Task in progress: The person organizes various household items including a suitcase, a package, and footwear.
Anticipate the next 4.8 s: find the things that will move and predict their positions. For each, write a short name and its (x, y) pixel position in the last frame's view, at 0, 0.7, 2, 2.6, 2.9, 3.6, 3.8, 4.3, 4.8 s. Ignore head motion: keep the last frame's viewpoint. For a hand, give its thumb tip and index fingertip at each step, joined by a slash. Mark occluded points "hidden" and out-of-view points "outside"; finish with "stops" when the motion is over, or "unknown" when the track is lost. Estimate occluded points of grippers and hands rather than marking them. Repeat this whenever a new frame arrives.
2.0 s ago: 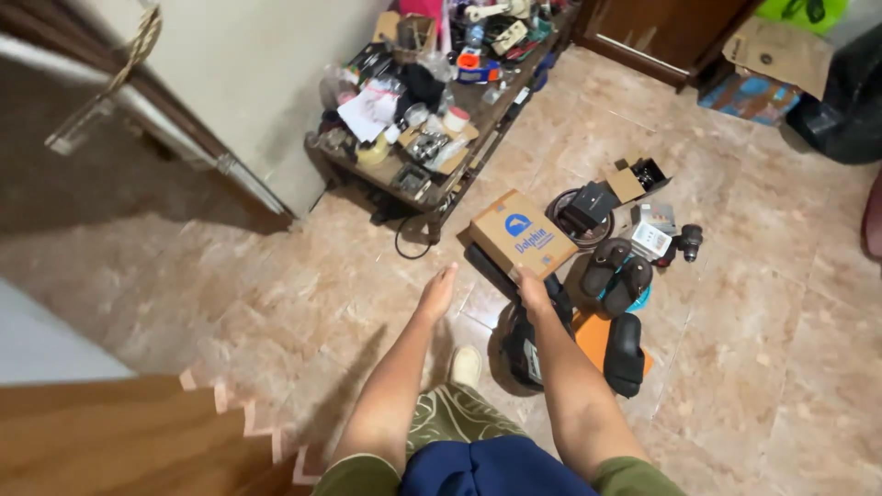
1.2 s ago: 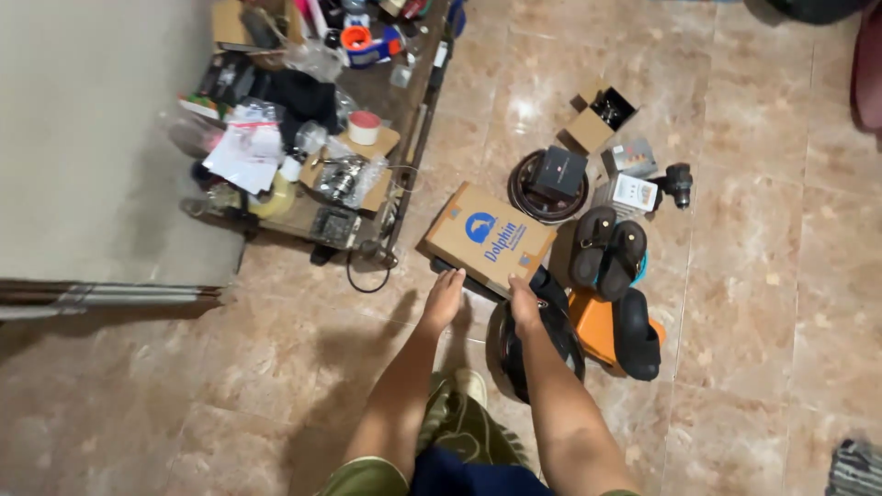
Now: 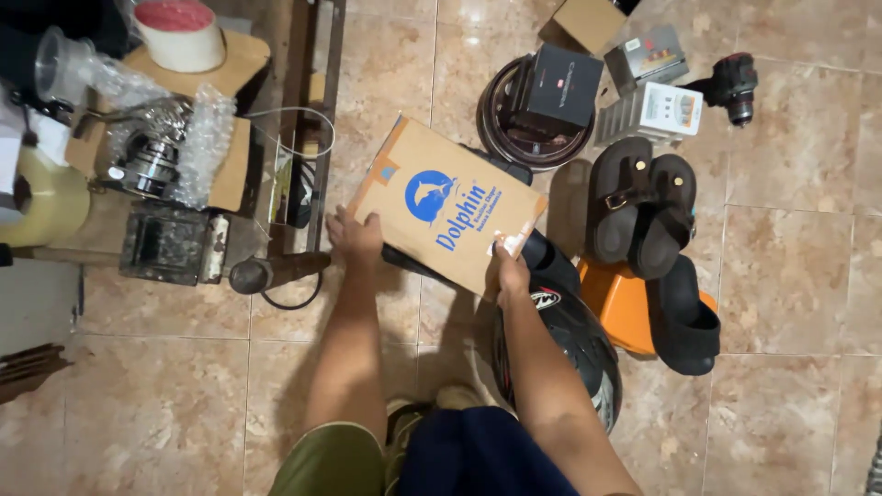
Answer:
Dolphin cardboard box: (446, 205) (453, 216) (306, 387) outside outside outside outside outside outside
left hand: (377, 215)/(338, 207) (353, 227)/(334, 230) outside outside unknown
right hand: (499, 242)/(501, 242) (515, 250)/(514, 245) outside/(641, 370) unknown

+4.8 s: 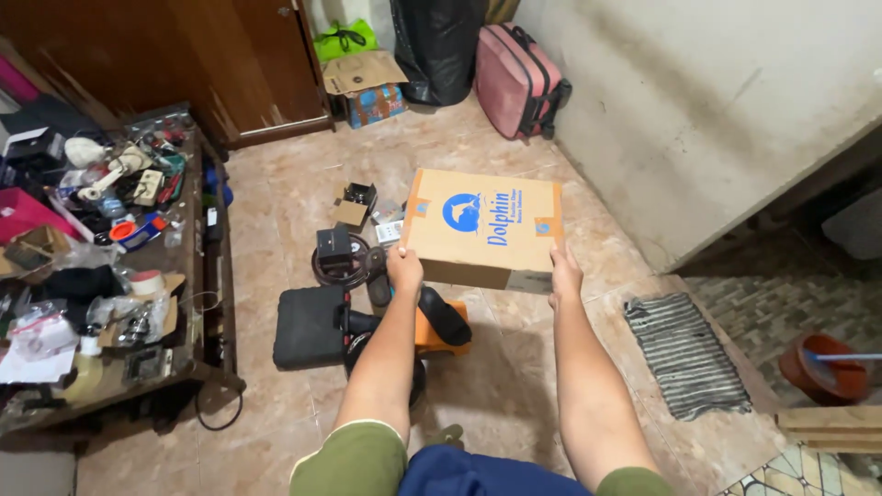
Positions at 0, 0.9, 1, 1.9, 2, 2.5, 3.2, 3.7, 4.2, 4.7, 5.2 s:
Dolphin cardboard box: (484, 226) (531, 169) (531, 165) (473, 107) (470, 99) (443, 65) (387, 46) (367, 40) (355, 55) (351, 61) (352, 70)
left hand: (407, 249)/(402, 243) (472, 200)/(465, 200) (474, 195)/(464, 192) (432, 131)/(424, 129) (430, 121)/(422, 121) (414, 84)/(404, 86) (357, 59)/(351, 62) (337, 47)/(332, 51) (331, 70)/(326, 71) (333, 77)/(325, 74) (337, 75)/(333, 82)
right hand: (554, 247)/(559, 237) (599, 176)/(600, 171) (598, 168)/(599, 163) (527, 102)/(527, 99) (522, 95)/(522, 92) (491, 55)/(490, 55) (429, 36)/(424, 34) (405, 39)/(402, 35) (390, 58)/(389, 47) (380, 64)/(380, 56) (388, 80)/(397, 78)

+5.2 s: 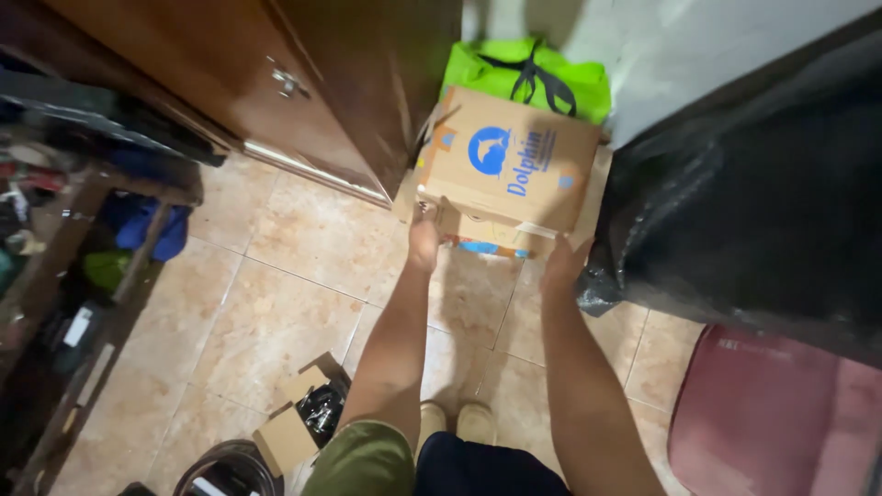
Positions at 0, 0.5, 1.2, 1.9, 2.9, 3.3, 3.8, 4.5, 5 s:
left hand: (434, 205)/(426, 195) (386, 257)/(397, 244) outside/(251, 454) outside outside outside outside outside outside
right hand: (559, 234)/(587, 229) (530, 259)/(518, 254) (366, 351)/(362, 320) outside outside outside outside outside outside

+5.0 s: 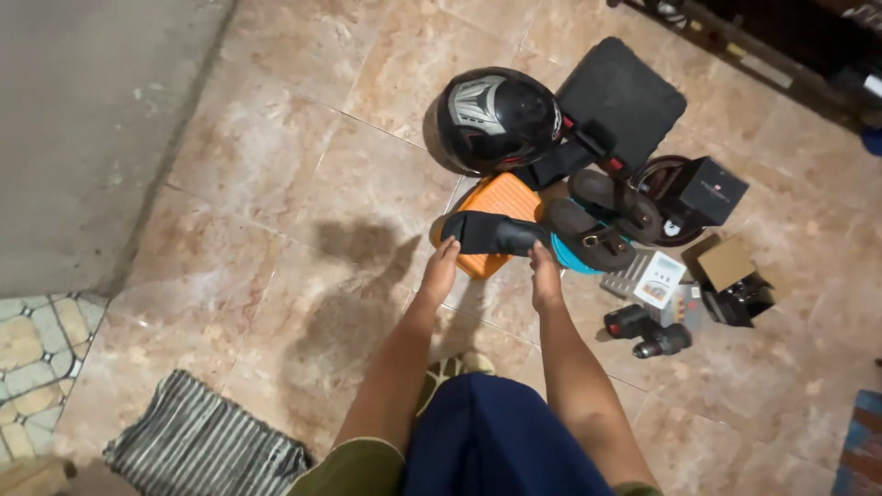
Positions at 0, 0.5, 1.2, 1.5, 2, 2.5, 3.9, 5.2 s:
black slide sandal: (495, 234) (500, 241) (462, 208) (421, 112) outside outside outside outside
left hand: (455, 243)/(454, 237) (479, 240)/(472, 233) (411, 191)/(422, 182) (362, 79)/(378, 71) outside outside outside outside
right hand: (538, 245)/(534, 244) (505, 233)/(509, 224) (475, 204)/(487, 172) (456, 97)/(473, 52) outside outside outside outside

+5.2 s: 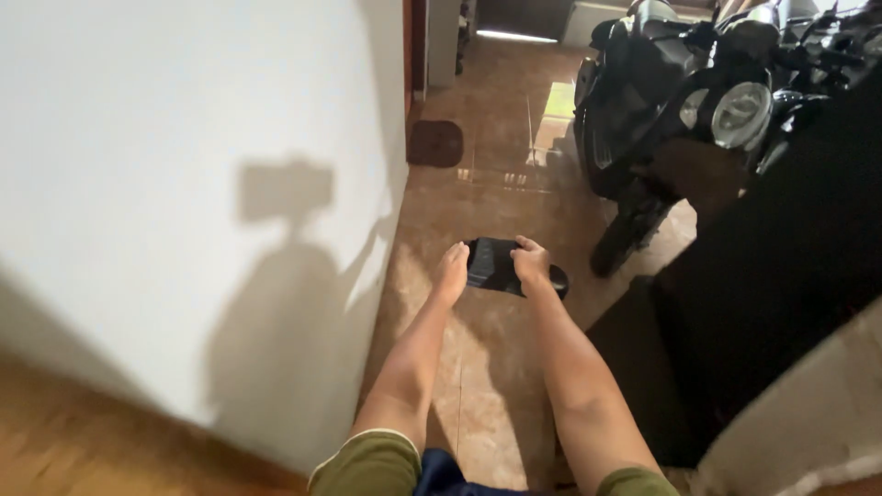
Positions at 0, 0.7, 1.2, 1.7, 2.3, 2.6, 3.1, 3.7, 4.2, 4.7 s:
black slide sandal: (506, 267) (514, 158) (534, 109) (538, 73) (537, 36) (543, 22) (540, 4) outside outside outside
left hand: (463, 247)/(462, 242) (480, 139)/(480, 142) (504, 91)/(504, 95) (511, 57)/(510, 62) (515, 22)/(514, 28) (520, 9)/(519, 15) outside/(517, 1) outside outside outside
right hand: (513, 252)/(517, 236) (520, 144)/(525, 135) (541, 98)/(545, 91) (544, 63)/(547, 58) (543, 29)/(545, 26) (546, 15)/(547, 13) outside outside outside outside

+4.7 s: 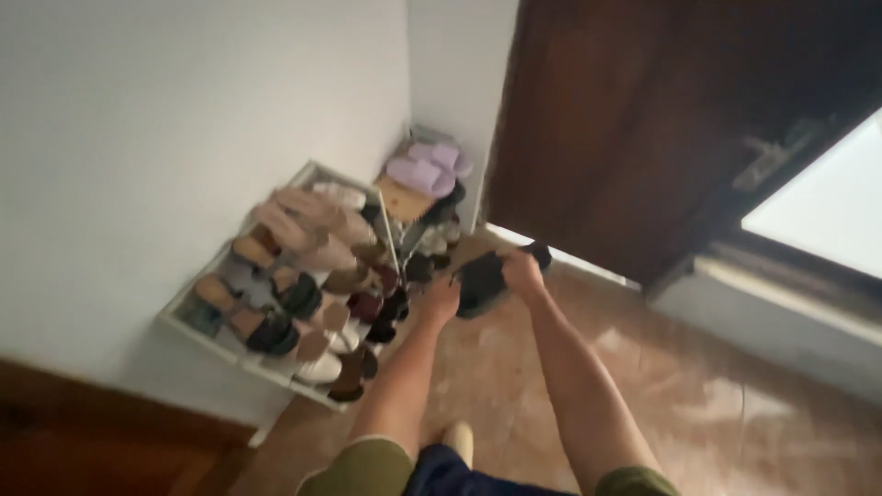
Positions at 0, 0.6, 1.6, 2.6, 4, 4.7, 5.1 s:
black slide sandal: (496, 280) (464, 207) (444, 213) (430, 268) (415, 261) (415, 261) hidden
left hand: (456, 280)/(453, 279) (447, 232)/(442, 229) (454, 239)/(436, 236) (449, 277)/(433, 279) (433, 316)/(426, 320) (481, 449)/(473, 452) outside
right hand: (507, 267)/(499, 254) (476, 193)/(460, 182) (468, 230)/(464, 233) (452, 279)/(449, 282) (442, 265)/(440, 269) (449, 371)/(433, 365) (413, 473)/(398, 469)

